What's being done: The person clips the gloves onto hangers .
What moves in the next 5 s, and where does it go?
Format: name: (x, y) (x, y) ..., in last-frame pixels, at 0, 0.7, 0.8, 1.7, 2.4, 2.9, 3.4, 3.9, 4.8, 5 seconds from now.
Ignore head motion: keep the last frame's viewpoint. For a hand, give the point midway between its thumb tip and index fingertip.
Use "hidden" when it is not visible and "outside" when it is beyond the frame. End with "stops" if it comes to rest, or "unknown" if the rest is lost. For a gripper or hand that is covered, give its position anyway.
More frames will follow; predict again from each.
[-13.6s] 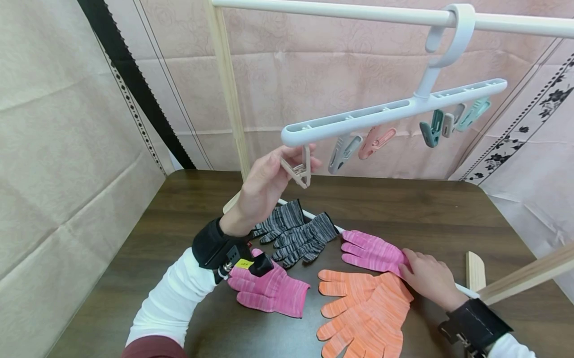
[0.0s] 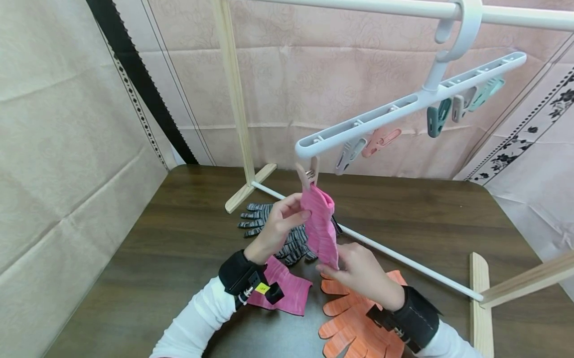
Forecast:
pink knit glove: (320, 225) (311, 218) (310, 218) (304, 212) stops
left hand: (310, 206) (301, 203) (299, 203) (292, 199) (285, 199) (276, 200) (298, 230) (339, 253) (328, 234) (325, 227)
right hand: (319, 267) (310, 280) (309, 284) (302, 301) stops

